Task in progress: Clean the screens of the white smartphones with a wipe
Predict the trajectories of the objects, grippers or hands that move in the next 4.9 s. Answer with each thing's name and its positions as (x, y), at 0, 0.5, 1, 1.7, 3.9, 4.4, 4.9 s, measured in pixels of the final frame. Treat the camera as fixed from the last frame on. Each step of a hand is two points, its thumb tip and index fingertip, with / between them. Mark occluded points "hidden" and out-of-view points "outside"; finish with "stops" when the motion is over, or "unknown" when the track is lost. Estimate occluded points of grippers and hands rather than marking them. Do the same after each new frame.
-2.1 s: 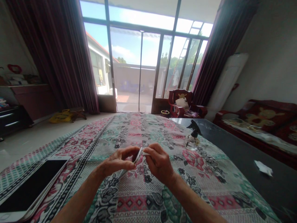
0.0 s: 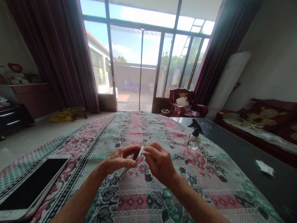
small white smartphone: (133, 160) (134, 161) (127, 168) hidden (170, 145) (171, 147) (173, 147)
white wipe: (146, 152) (149, 150) (158, 171) (148, 169) (169, 191) stops
left hand: (136, 164)/(144, 150) (138, 166)/(145, 152) (140, 160)/(134, 161) unknown
right hand: (147, 154)/(141, 154) (149, 150)/(145, 151) (151, 153)/(149, 156) (149, 171)/(146, 170) (174, 155)/(170, 142) (176, 157)/(174, 145) (180, 156)/(178, 143)

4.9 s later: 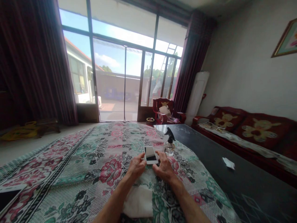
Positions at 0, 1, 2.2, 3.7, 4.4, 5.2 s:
large white smartphone: (7, 199) outside outside (111, 189) (111, 191) (112, 192)
white wipe: (139, 202) (139, 202) (139, 202) (132, 196) (114, 165) (105, 171)
left hand: (144, 161)/(148, 154) outside outside (121, 208)/(107, 182) (102, 177)/(107, 176) (103, 177)/(109, 175)
right hand: (156, 164)/(155, 152) (109, 190)/(98, 182) unknown

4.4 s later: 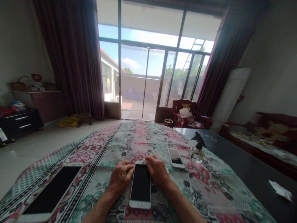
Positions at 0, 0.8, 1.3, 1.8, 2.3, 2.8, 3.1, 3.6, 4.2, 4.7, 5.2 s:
large white smartphone: (141, 184) (142, 185) (143, 185) (148, 187) (149, 187) (151, 190) (151, 189) (151, 189) (151, 189) (151, 190) (151, 194)
white wipe: (144, 161) (138, 164) (146, 162) (146, 162) (144, 164) (143, 168) (153, 168) (151, 167) (145, 170) (151, 168) (145, 172)
left hand: (132, 169)/(136, 169) (133, 169)/(138, 169) (135, 170)/(137, 171) (136, 174)/(139, 177) (138, 174)/(141, 166) (139, 174)/(142, 165) (139, 174)/(142, 166) (139, 175)/(143, 166) (139, 179)/(142, 166) (140, 179)/(142, 166) (140, 183)/(142, 167)
right hand: (149, 163)/(144, 160) (141, 164)/(137, 165) (148, 163)/(144, 163) (149, 162)/(144, 161) (148, 165)/(142, 163) (146, 167)/(141, 168) (156, 168)/(150, 168) (154, 167)/(148, 169) (149, 172)/(144, 174) (154, 170)/(149, 170) (150, 176)/(143, 175)

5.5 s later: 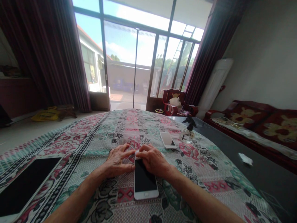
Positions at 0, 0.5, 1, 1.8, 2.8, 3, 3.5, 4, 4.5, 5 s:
large white smartphone: (145, 175) (146, 176) (146, 175) (146, 174) (145, 173) (146, 174) (145, 175) (147, 178) (146, 176) (138, 161)
white wipe: (138, 155) (137, 155) (139, 166) (147, 163) (149, 182) (144, 168) (140, 170) (139, 161) (145, 184) (137, 168)
left hand: (135, 167)/(135, 152) (135, 169)/(135, 152) (135, 171)/(136, 152) (136, 170)/(137, 151) (136, 173)/(136, 152) (136, 173)/(137, 152) (133, 173)/(136, 152) (133, 163)/(137, 153) (132, 163)/(137, 153) (128, 156)/(134, 146)
right hand: (143, 158)/(135, 160) (143, 157)/(134, 157) (147, 172)/(136, 174) (154, 166)/(145, 167) (157, 187)/(146, 189) (150, 172)/(141, 174) (145, 177)/(135, 178) (144, 164)/(135, 165) (155, 213)/(141, 197) (147, 185)/(133, 177)

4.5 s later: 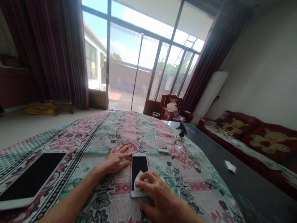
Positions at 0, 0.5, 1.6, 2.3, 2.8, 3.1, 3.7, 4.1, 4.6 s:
large white smartphone: (140, 174) (134, 161) stops
white wipe: (139, 180) (133, 166) (135, 148) (135, 149) (132, 164) (131, 150) (138, 157) (130, 153) (133, 150)
left hand: (129, 162)/(133, 154) (125, 155)/(131, 147) (127, 156)/(131, 147) unknown
right hand: (146, 203)/(135, 190) (140, 181)/(130, 173) (137, 149)/(133, 150) (137, 150)/(134, 151) (134, 167)/(129, 169) (133, 151)/(129, 153) (140, 161)/(136, 162) (132, 154)/(128, 157) (135, 150)/(131, 152)

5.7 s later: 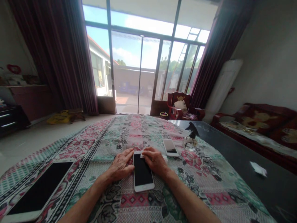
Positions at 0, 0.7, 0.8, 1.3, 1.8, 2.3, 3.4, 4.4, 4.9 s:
white wipe: (143, 155) (158, 157) (162, 158) (158, 157) (163, 158) (167, 158) (167, 161) (159, 162) (141, 158)
left hand: (132, 165)/(135, 151) (132, 166)/(135, 153) (132, 166)/(135, 153) (133, 165)/(135, 152) (132, 165)/(134, 153) (133, 166)/(135, 153) (134, 168)/(135, 153) (133, 173)/(135, 153) (135, 174)/(136, 153)
right hand: (145, 156)/(141, 155) (139, 161)/(135, 161) (144, 159)/(140, 160) (139, 158)/(135, 160) (144, 155)/(141, 157) (148, 156)/(144, 156) (147, 163)/(144, 164) (141, 171)/(137, 174) (145, 160)/(140, 161)

